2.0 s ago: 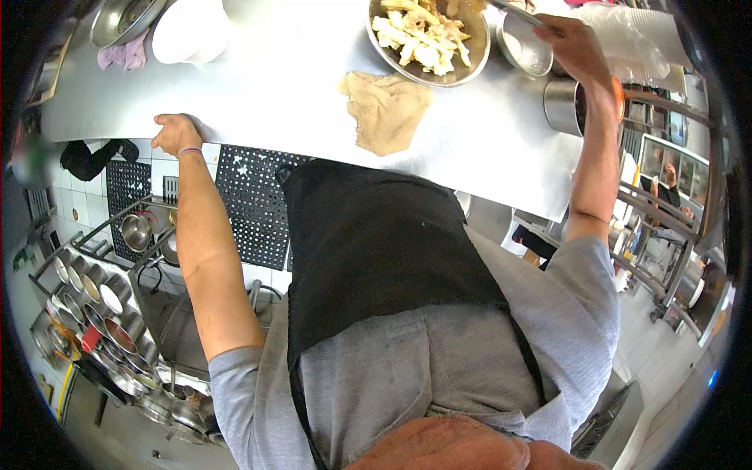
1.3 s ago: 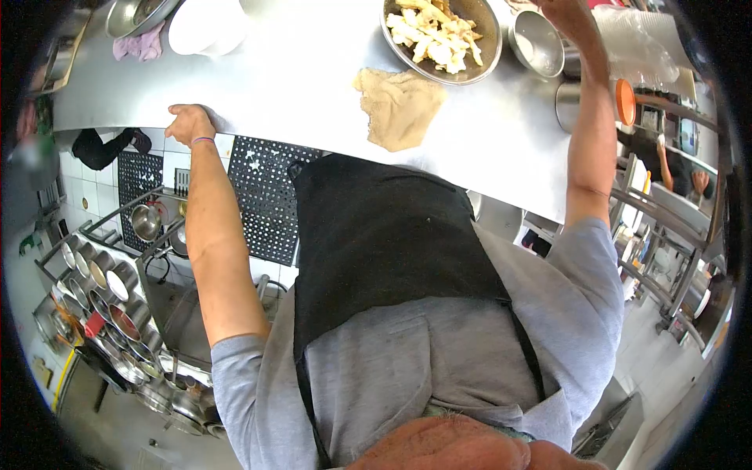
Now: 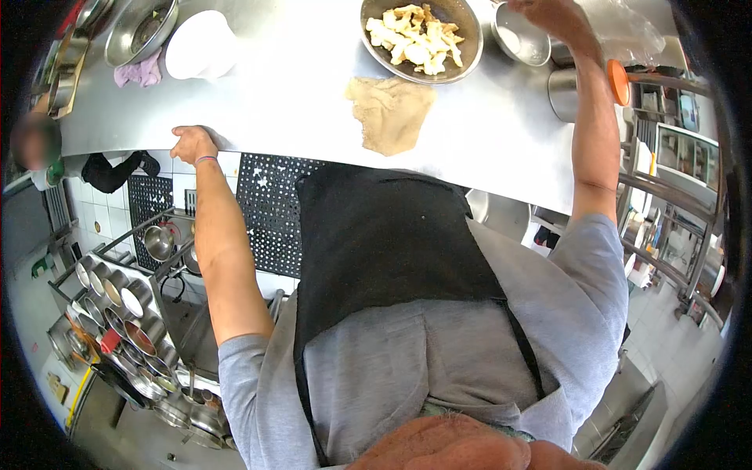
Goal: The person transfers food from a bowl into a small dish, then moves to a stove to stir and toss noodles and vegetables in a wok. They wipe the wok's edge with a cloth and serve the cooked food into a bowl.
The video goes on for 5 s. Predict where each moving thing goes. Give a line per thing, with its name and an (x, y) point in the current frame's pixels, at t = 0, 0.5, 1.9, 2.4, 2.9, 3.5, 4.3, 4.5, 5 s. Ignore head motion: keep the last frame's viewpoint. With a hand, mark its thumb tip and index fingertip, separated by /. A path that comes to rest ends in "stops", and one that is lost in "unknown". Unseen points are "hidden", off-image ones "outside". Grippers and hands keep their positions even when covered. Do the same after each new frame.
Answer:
metal tongs: (503, 4) (504, 7) hidden hidden (439, 27) (452, 32) (469, 38) (522, 21) (491, 31)
right hand: (512, 1)/(517, 4) (517, 6)/(518, 9) outside outside (481, 36)/(480, 33) outside (500, 42)/(503, 38) (532, 17)/(530, 11) outside

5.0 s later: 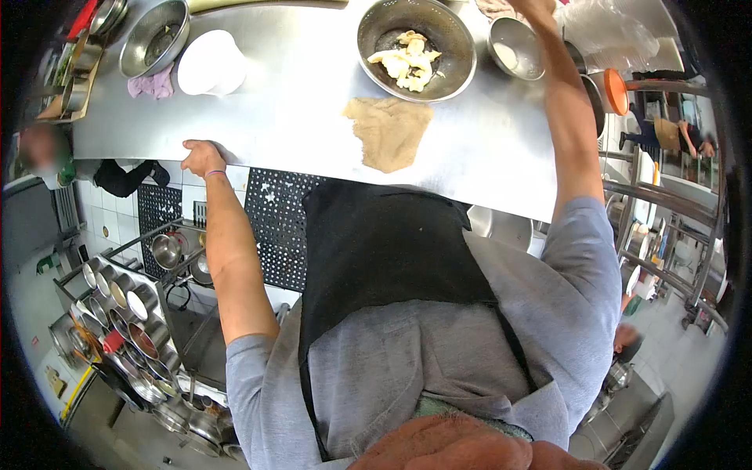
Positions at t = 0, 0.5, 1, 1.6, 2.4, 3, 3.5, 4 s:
metal tongs: (483, 48) (453, 61) hidden hidden hidden (466, 55) hidden hidden
right hand: outside (484, 75)/(488, 65) (537, 5)/(537, 3) outside outside (496, 58)/(503, 52) outside outside

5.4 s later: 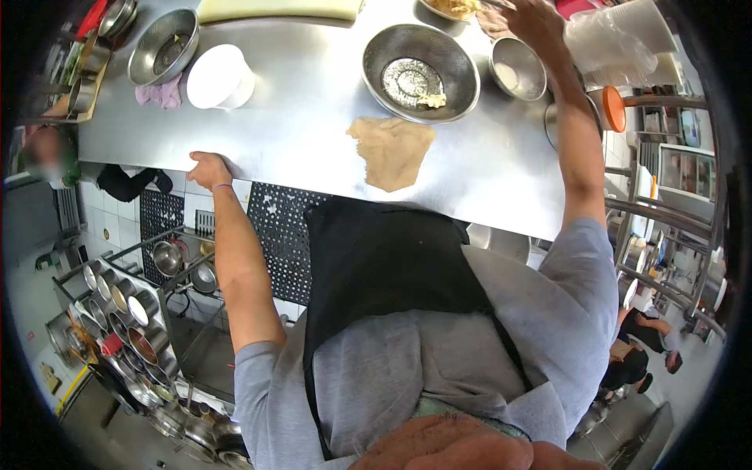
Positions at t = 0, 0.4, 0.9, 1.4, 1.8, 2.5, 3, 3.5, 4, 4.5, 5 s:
metal tongs: (493, 5) (464, 93) outside outside (516, 1) (564, 102) hidden hidden hidden hidden hidden
left hand: (193, 152)/(194, 179) (194, 152)/(192, 180) (193, 152)/(195, 176) (192, 151)/(196, 177) (192, 152)/(195, 177) (192, 151)/(196, 175) (192, 151)/(197, 176) (192, 151)/(196, 173) (237, 214)/(247, 215) (316, 345)/(313, 338) (319, 314)/(322, 314)
right hand: (508, 11)/(512, 2) (503, 100)/(497, 84) outside (507, 4)/(517, 2) (518, 8)/(525, 8) (572, 125)/(576, 125) (605, 96)/(608, 99) (523, 90)/(527, 85) (357, 184)/(357, 178) (323, 162)/(332, 143) (259, 309)/(253, 302)

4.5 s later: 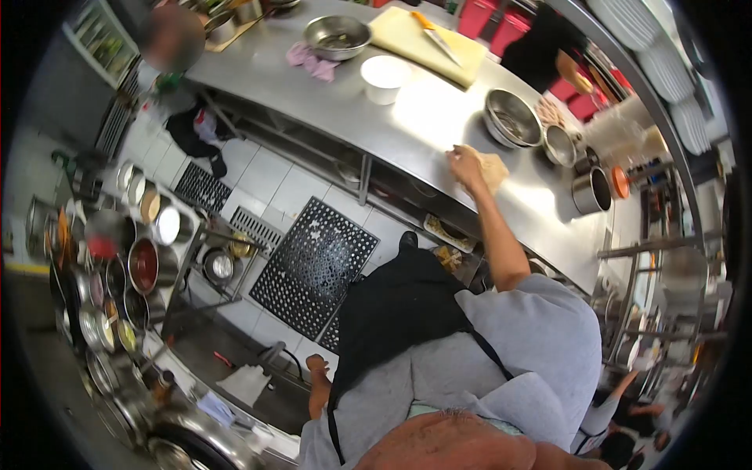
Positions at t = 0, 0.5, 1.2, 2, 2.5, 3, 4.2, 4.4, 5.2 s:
steel wok lid: (182, 458) (182, 458) (182, 458) outside outside outside outside outside outside
long steel ladle with wooden handle: hidden hidden (154, 360) (154, 360) (154, 360) (154, 360) (134, 388) (148, 435) (178, 454)
left hand: (329, 363)/(327, 357) (344, 332)/(346, 334) (340, 339)/(348, 341) outside outside outside outside outside (184, 464)/(190, 465)
right hand: (444, 156)/(450, 149) (320, 274)/(315, 268) (246, 256)/(239, 256) (231, 339)/(230, 334) (207, 363)/(203, 365) (199, 388)/(201, 393) (149, 380)/(150, 372) (138, 414)/(134, 418) (166, 435)/(165, 443)

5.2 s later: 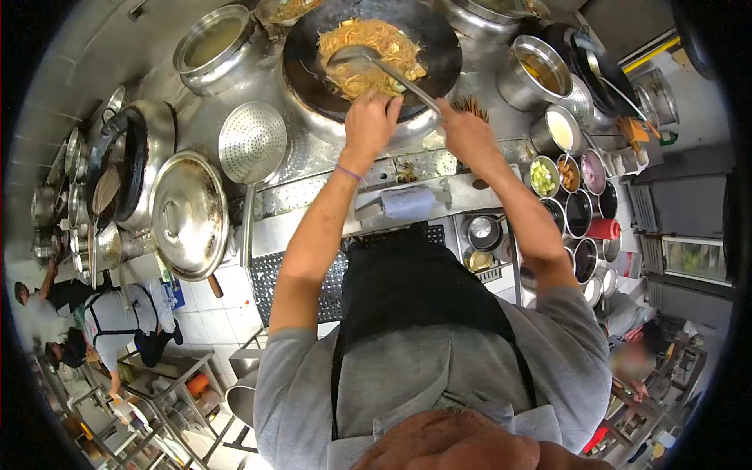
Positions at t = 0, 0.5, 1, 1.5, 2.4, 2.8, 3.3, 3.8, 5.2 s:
long steel ladle with wooden handle: (411, 87) (478, 108) (456, 92) (472, 121) (441, 117) (433, 115) (395, 66) (476, 133) (438, 142)
black wok: (372, 56) (377, 76) (380, 86) (380, 84) (374, 60) stops
noodles with vegetables: (370, 56) (373, 86) (353, 86) (358, 79) (363, 64) stops
left hand: (400, 102)/(390, 103) (416, 136)/(407, 144) (408, 132)/(394, 143) (401, 110)/(393, 119) (392, 103)/(385, 112) stops
right hand: (450, 127)/(442, 103) (517, 149)/(510, 125) (488, 133)/(483, 111) (521, 154)/(508, 130) (455, 168)/(459, 150) (441, 160)/(445, 147) (429, 95)/(421, 78) (513, 180)/(504, 153) (445, 192)/(455, 168)

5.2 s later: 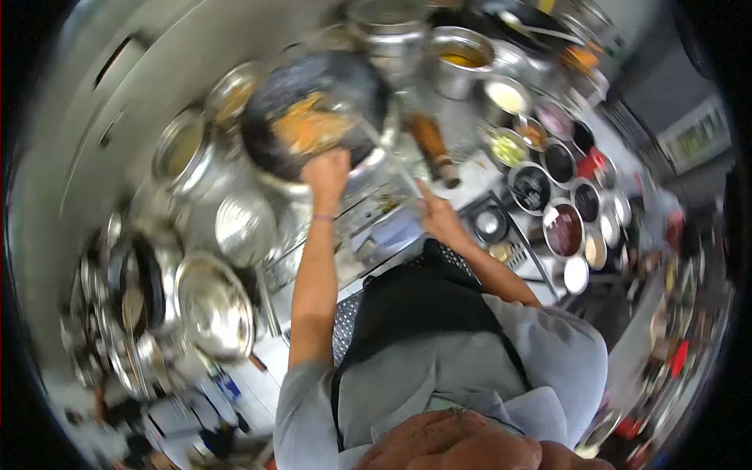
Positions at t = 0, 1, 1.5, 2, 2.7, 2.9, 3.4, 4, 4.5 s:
long steel ladle with wooden handle: (397, 164) (404, 157) (397, 158) (489, 83) (378, 123) (344, 135) (341, 122) (391, 97) (408, 146)
black wok: (315, 115) (335, 119) (334, 114) (322, 111) (305, 121) stops
noodles with vegetables: (310, 125) (350, 126) (332, 123) (325, 117) (308, 126) (307, 129) (303, 125) (314, 125) (311, 124)
right hand: (419, 204)/(418, 180) (423, 208)/(425, 186) (412, 197)/(414, 180) (489, 104)/(486, 102) (400, 151)/(395, 128) (366, 159)/(356, 143) (353, 140)/(345, 120) (452, 118)/(423, 96) (461, 173)/(444, 149)

